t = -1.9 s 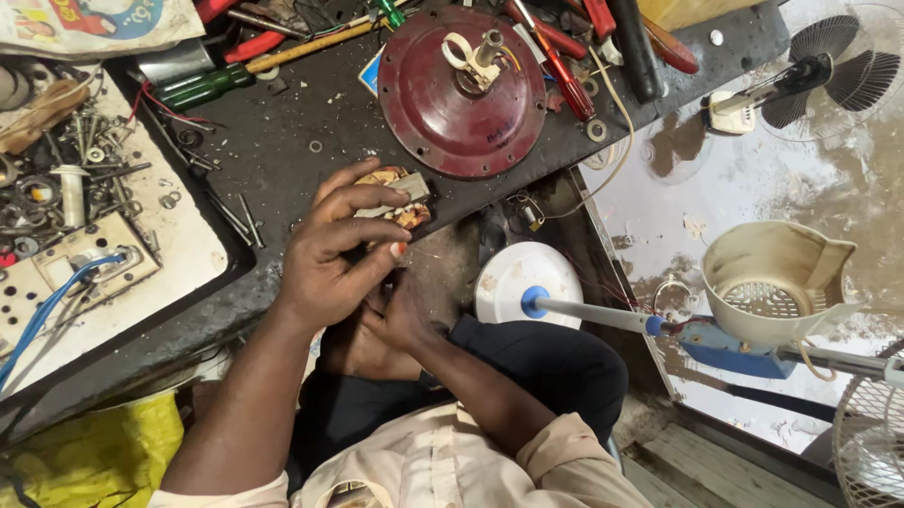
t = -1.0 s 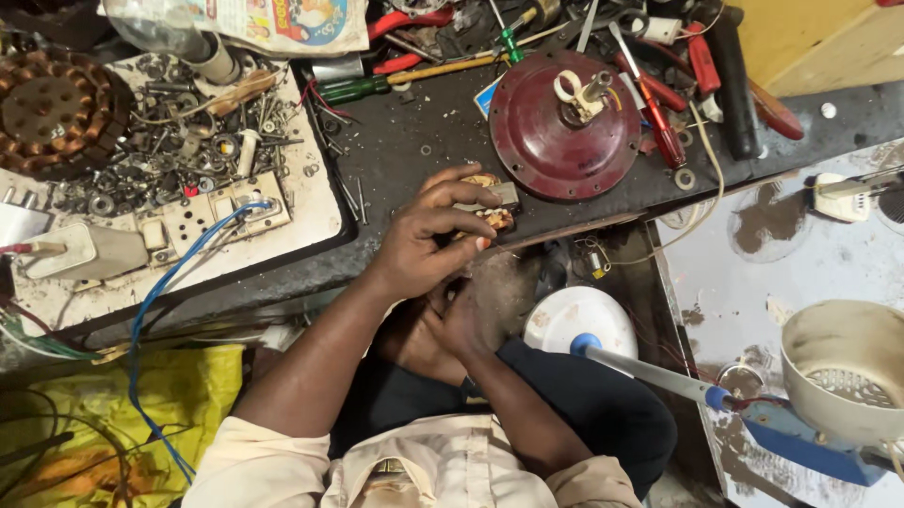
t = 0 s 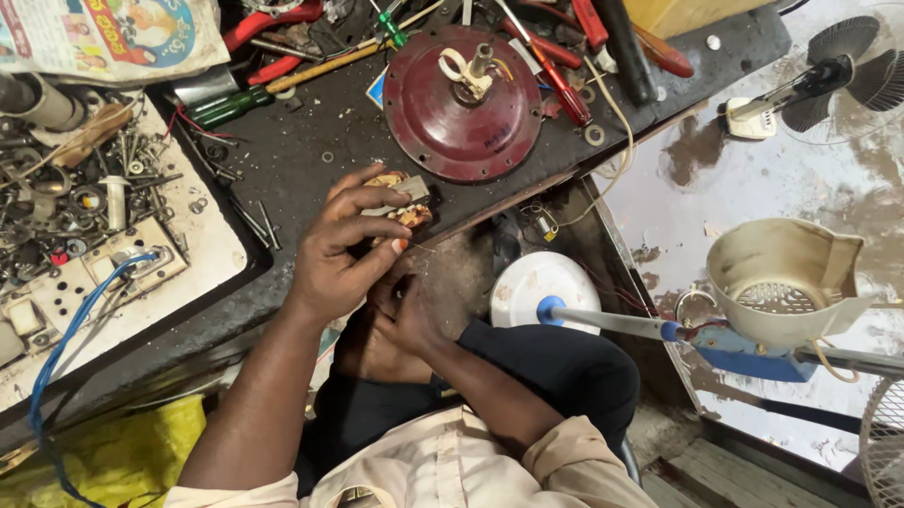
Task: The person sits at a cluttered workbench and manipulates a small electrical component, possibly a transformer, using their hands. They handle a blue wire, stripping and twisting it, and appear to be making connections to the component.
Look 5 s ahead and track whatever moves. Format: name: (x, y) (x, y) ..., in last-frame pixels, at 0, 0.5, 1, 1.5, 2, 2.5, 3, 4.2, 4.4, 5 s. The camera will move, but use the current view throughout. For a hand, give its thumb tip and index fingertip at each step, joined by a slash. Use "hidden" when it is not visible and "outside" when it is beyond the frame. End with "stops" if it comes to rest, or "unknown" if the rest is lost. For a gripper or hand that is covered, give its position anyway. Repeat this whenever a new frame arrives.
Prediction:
right hand: (373, 312)/(400, 272) (373, 313)/(400, 267) (375, 312)/(399, 275) (372, 314)/(396, 273) (370, 312)/(397, 269) (372, 308)/(400, 272) (390, 318)/(417, 278) (406, 350)/(415, 317) stops

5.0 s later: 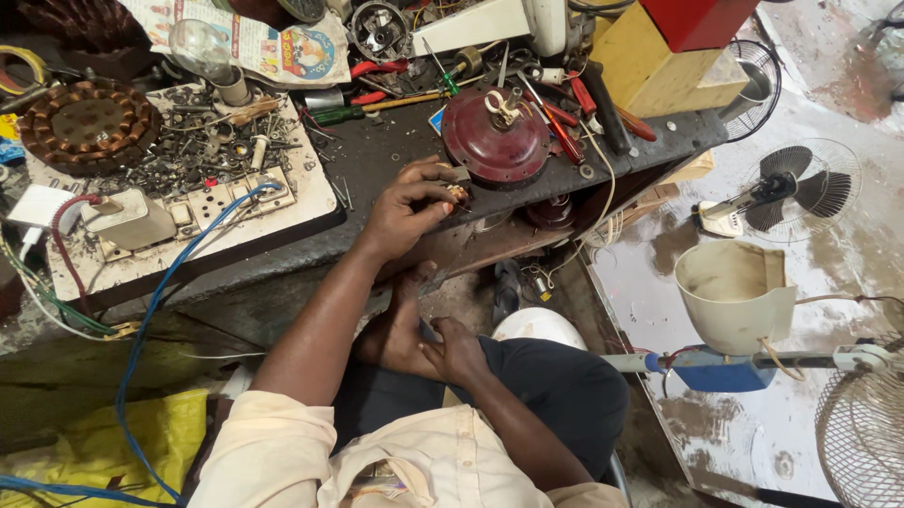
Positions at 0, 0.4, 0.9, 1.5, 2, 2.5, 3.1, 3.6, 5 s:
right hand: (422, 346)/(432, 320) (424, 347)/(433, 322) (425, 360)/(435, 341) stops

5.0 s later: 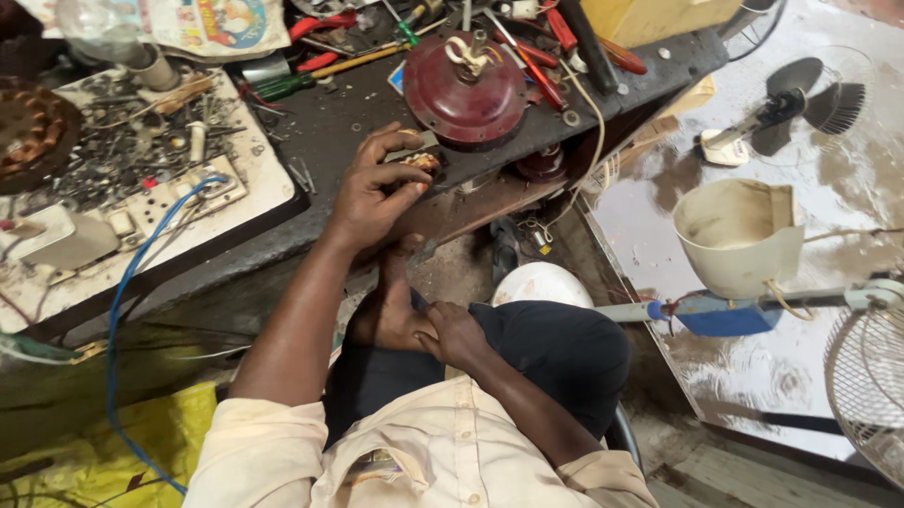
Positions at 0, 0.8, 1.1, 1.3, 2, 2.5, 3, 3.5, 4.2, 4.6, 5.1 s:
blue test lead wire: hidden hidden hidden hidden hidden hidden hidden (50, 498) (75, 506) outside outside
blue test lead wire with red tape: hidden hidden hidden hidden hidden hidden hidden (13, 497) outside outside (223, 506)
left hand: (422, 189)/(426, 179) (421, 193)/(425, 181) (421, 194)/(425, 182) (421, 195)/(425, 182) (417, 192)/(421, 181) (419, 191)/(423, 181) (428, 185)/(430, 175) (432, 162)/(375, 105) outside outside outside/(441, 501)
right hand: (419, 337)/(426, 313) (435, 193)/(439, 180) (435, 199)/(440, 188) (442, 202)/(446, 187) (448, 191)/(443, 190) (439, 199)/(445, 180) (466, 191)/(461, 188) (461, 273)/(462, 267) (434, 332)/(427, 317) (427, 374)/(408, 352) outside

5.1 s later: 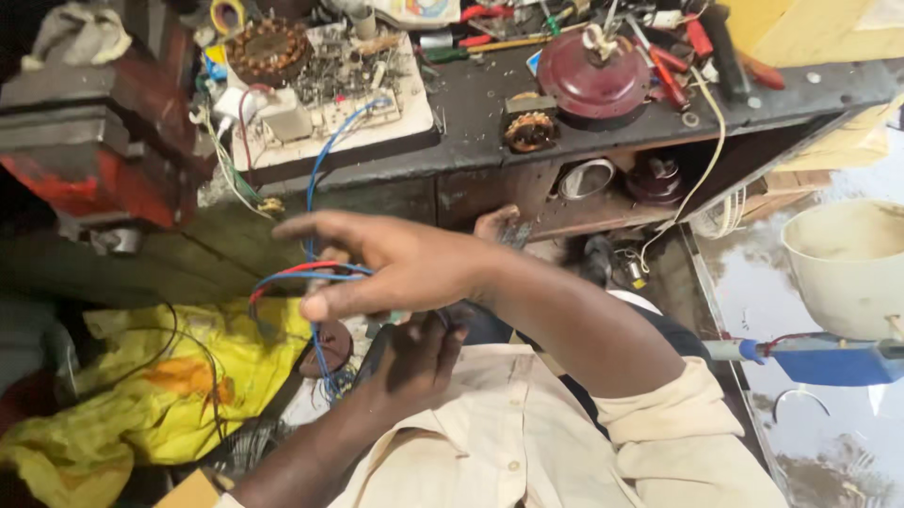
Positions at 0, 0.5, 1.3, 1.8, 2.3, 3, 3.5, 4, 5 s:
blue test lead wire: (322, 277) (521, 295) (539, 241) (635, 189) (509, 171) (459, 139) (482, 140) (492, 149) (481, 149)
blue test lead wire with red tape: (322, 265) (597, 201) (682, 193) (615, 272) (549, 312) (690, 278) (714, 265) (699, 213) (646, 165)
left hand: (462, 337)/(463, 319) (469, 352)/(468, 338) (350, 327)/(355, 313) (409, 298)/(411, 260) (524, 169)/(545, 153) (457, 129)/(463, 102) (467, 119)/(470, 115) (479, 122)/(476, 122) (482, 125)/(478, 122)
right hand: (313, 308)/(284, 223) (541, 75)/(531, 22) (627, 109)/(581, 123) (626, 265)/(587, 270) (523, 296)/(502, 308) (662, 260)/(669, 247) (680, 251)/(693, 241) (676, 205)/(682, 192) (642, 162)/(644, 148)

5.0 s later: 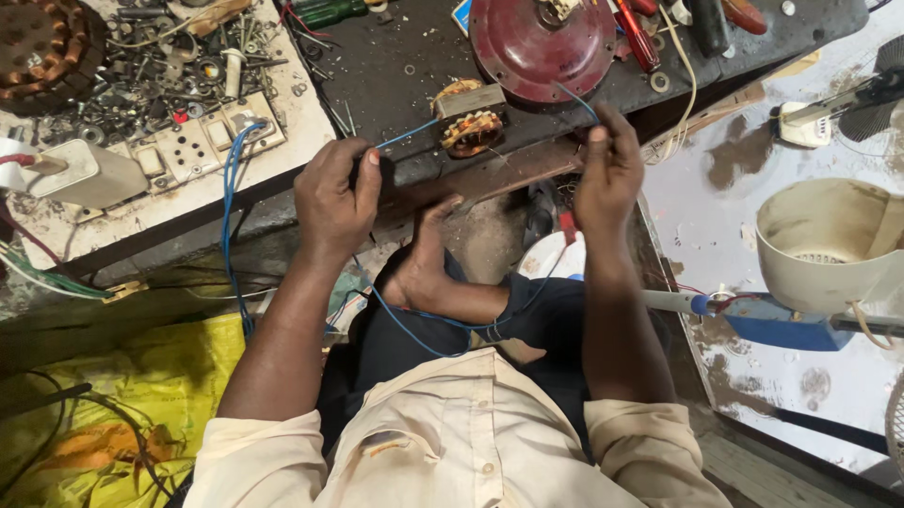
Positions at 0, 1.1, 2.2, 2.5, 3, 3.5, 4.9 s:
blue test lead wire: (384, 144) (385, 147) (247, 170) (280, 179) (382, 157) stops
blue test lead wire with red tape: (593, 116) (548, 127) (548, 126) (559, 125) (554, 128) (556, 130) (546, 145)
left hand: (374, 151)/(367, 146) (376, 154)/(368, 149) (233, 184)/(228, 187) (285, 186)/(283, 178) (371, 167)/(364, 164) stops
right hand: (593, 133)/(593, 112) (560, 140)/(553, 124) (560, 137)/(551, 125) (572, 142)/(564, 126) (564, 143)/(556, 126) (568, 140)/(559, 124) (559, 150)/(547, 143)

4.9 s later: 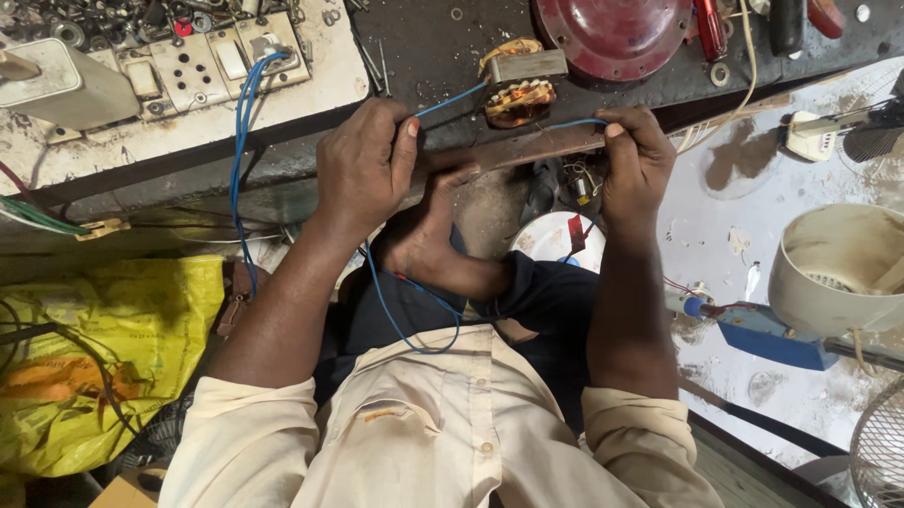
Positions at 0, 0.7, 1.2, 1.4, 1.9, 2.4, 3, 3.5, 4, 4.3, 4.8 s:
blue test lead wire: (422, 113) (422, 115) (422, 114) (421, 116) (462, 133) (464, 134) stops
blue test lead wire with red tape: (599, 121) (596, 124) (607, 124) (600, 129) (600, 132) (598, 134) (611, 155) (599, 162) stops
left hand: (415, 121)/(403, 119) (415, 123)/(404, 120) (415, 123)/(403, 122) (413, 121)/(402, 123) (451, 139)/(446, 132) (456, 140)/(448, 136) stops
right hand: (611, 130)/(600, 120) (610, 132)/(598, 121) (621, 133)/(610, 122) (613, 137)/(603, 126) (613, 140)/(601, 130) (613, 143)/(601, 131) (625, 163)/(614, 151) (613, 172)/(602, 161) stops

